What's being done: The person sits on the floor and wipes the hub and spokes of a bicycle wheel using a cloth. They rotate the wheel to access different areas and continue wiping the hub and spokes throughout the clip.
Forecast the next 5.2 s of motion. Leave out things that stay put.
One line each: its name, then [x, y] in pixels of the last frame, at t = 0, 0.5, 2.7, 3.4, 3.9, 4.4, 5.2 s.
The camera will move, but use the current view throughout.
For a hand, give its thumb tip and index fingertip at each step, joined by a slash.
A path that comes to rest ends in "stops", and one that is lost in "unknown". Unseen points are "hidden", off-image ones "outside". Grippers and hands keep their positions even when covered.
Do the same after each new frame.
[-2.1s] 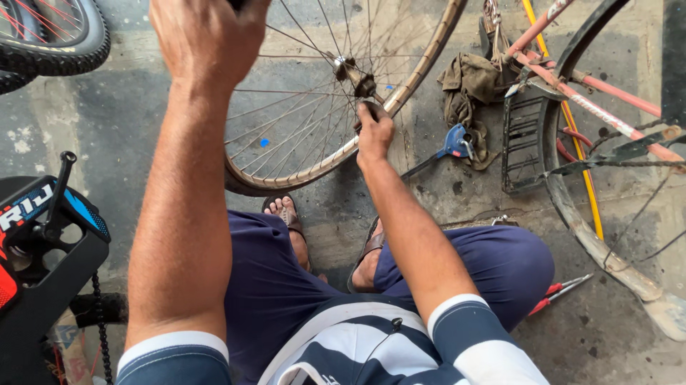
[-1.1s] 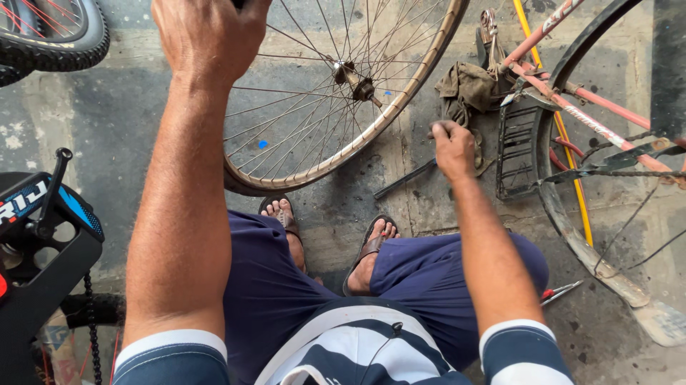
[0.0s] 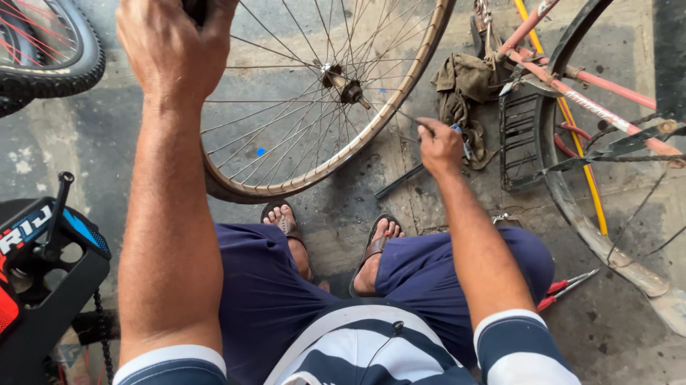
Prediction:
olive-brown cloth rag: [464, 90] [464, 90] [464, 90] [524, 33] [408, 87] [378, 103] [381, 112]
thin metal rod: [407, 115] [387, 103] [424, 206] stops
right hand: [417, 121]/[416, 111] [405, 129]/[403, 119] [443, 122]/[456, 109] [584, 24]/[583, 17] [382, 114]/[388, 103] [372, 108]/[378, 96] [373, 110]/[377, 101]

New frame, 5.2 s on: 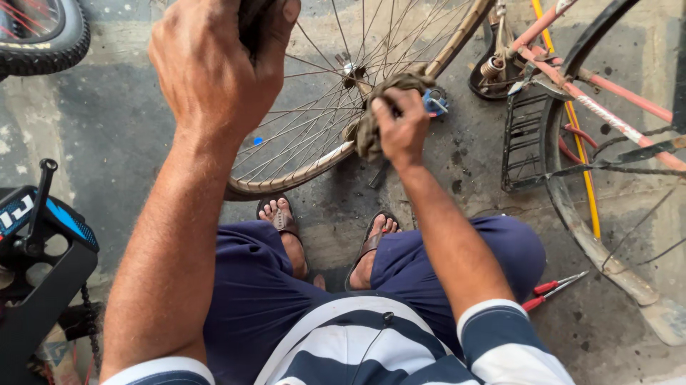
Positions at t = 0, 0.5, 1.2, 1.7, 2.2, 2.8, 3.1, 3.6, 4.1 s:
olive-brown cloth rag: [386, 107] [411, 97] [360, 95] [360, 94] [376, 71] [379, 99] [383, 121] [385, 119] [380, 107]
left hand: [282, 11]/[262, 0] outside outside [216, 5]/outside [238, 3]/outside [257, 5]/outside [259, 4]/outside [249, 1]/outside [242, 4]/outside
right hand: [377, 103]/[382, 94] [459, 70]/[445, 77] [338, 117]/[345, 102] [345, 106]/[352, 93] [376, 80]/[363, 62] [400, 89]/[398, 75] [406, 102]/[400, 88] [404, 100]/[403, 85] [405, 88]/[403, 74]

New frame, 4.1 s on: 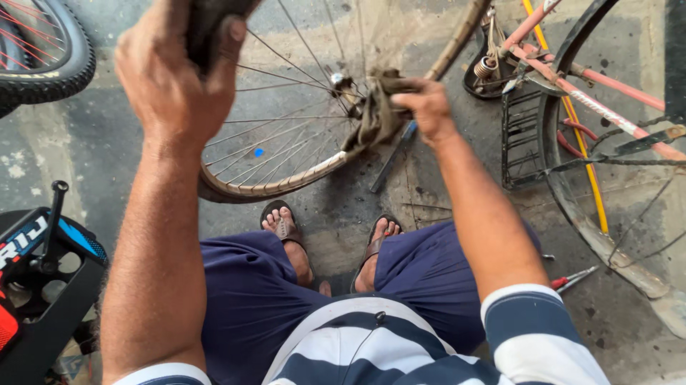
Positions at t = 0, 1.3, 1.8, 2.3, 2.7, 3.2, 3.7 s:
spoked bicycle wheel: [346, 91] [346, 92] [340, 90] [338, 93] [351, 101] [388, 95] hidden
olive-brown cloth rag: [377, 112] [390, 124] [368, 115] [366, 121] [389, 131] [435, 112] [374, 128]
left hand: [231, 27]/[203, 10] [230, 20]/[210, 17] [259, 24]/[243, 19] [273, 23]/[255, 30] [289, 20]/[269, 17] [311, 117]/[246, 43] unknown
right hand: [400, 93]/[398, 79] [414, 116]/[404, 104] [387, 98]/[378, 95] [372, 101]/[367, 98] [406, 119]/[401, 114] [464, 87]/[479, 71] [389, 120]/[388, 107]

